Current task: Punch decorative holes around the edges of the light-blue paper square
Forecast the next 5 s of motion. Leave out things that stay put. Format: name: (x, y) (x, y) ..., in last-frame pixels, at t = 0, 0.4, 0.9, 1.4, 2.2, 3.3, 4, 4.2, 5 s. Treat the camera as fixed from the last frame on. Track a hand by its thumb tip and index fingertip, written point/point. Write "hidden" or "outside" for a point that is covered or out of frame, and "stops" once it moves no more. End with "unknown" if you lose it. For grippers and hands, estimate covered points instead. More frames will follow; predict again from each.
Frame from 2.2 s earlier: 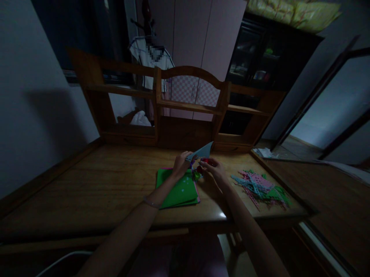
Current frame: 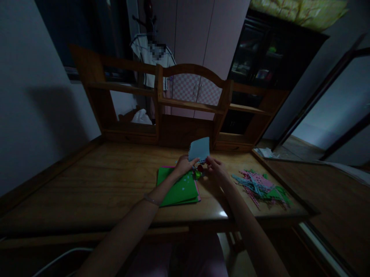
red craft punch: (209, 162) (209, 162) (209, 162) (209, 162) (211, 162) (212, 159) (217, 160) (218, 160) (213, 161)
left hand: (199, 159)/(198, 159) (199, 159)/(198, 158) (199, 159)/(197, 158) (199, 159)/(197, 159) (200, 160)/(198, 163) (195, 154)/(193, 162) (195, 154)/(194, 162) (195, 155)/(193, 163) (194, 152)/(197, 159)
right hand: (210, 158)/(206, 161) (209, 158)/(206, 162) (209, 158)/(207, 161) (210, 158)/(207, 161) (211, 159)/(209, 162) (217, 153)/(209, 159) (220, 154)/(212, 164) (220, 155)/(212, 164) (208, 160)/(208, 158)

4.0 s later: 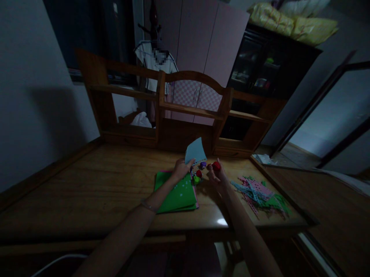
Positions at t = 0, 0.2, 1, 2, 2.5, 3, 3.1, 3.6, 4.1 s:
right hand: (220, 160)/(211, 169) (219, 161)/(211, 170) (207, 166)/(207, 164) (210, 165)/(208, 166) (212, 164)/(210, 166) (214, 163)/(212, 166) (213, 164)/(211, 167) (209, 165)/(209, 169) (212, 165)/(210, 166)

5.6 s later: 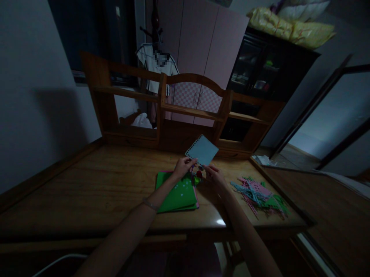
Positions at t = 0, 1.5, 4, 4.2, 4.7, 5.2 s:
light-blue paper square: (202, 150) hidden (180, 147) (180, 147) (179, 145) (181, 147)
purple craft punch: hidden hidden (189, 167) (188, 166) (196, 157) (198, 158)
right hand: (206, 167)/(206, 171) (208, 165)/(206, 168) (187, 168)/(190, 164) (186, 168)/(187, 161) (201, 153)/(200, 156) (204, 152)/(201, 153)

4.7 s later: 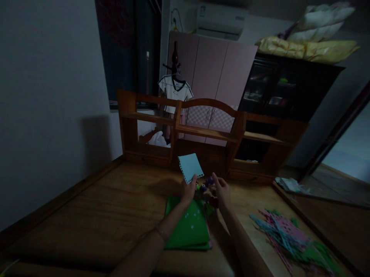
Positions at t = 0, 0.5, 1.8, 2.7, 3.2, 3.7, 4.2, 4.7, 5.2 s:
light-blue paper square: (191, 167) (194, 170) (196, 170) (199, 169) (201, 170) (201, 170) (202, 170) (203, 171) (200, 169)
left hand: (196, 176)/(198, 183) (201, 178)/(198, 189) (203, 180)/(201, 192) (203, 180)/(203, 177) (204, 181)/(204, 179) (204, 180)/(204, 178) (204, 181)/(204, 179) (205, 182)/(206, 180) (203, 180)/(203, 179)

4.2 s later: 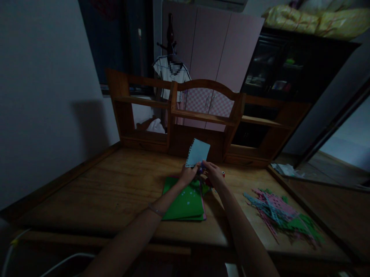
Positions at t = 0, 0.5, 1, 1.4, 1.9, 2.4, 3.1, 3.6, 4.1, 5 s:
purple craft punch: (202, 166) (203, 168) (203, 166) (204, 165) (203, 166) (204, 166) (203, 167) (204, 167) (203, 165) (215, 164)
right hand: (205, 162)/(203, 164) (205, 163)/(203, 166) (208, 161)/(205, 163) (208, 161)/(205, 163) (207, 161)/(204, 164) (206, 162)/(204, 164) (206, 162)/(204, 164) (206, 162)/(206, 167) (207, 160)/(204, 163) (223, 158)/(211, 165)

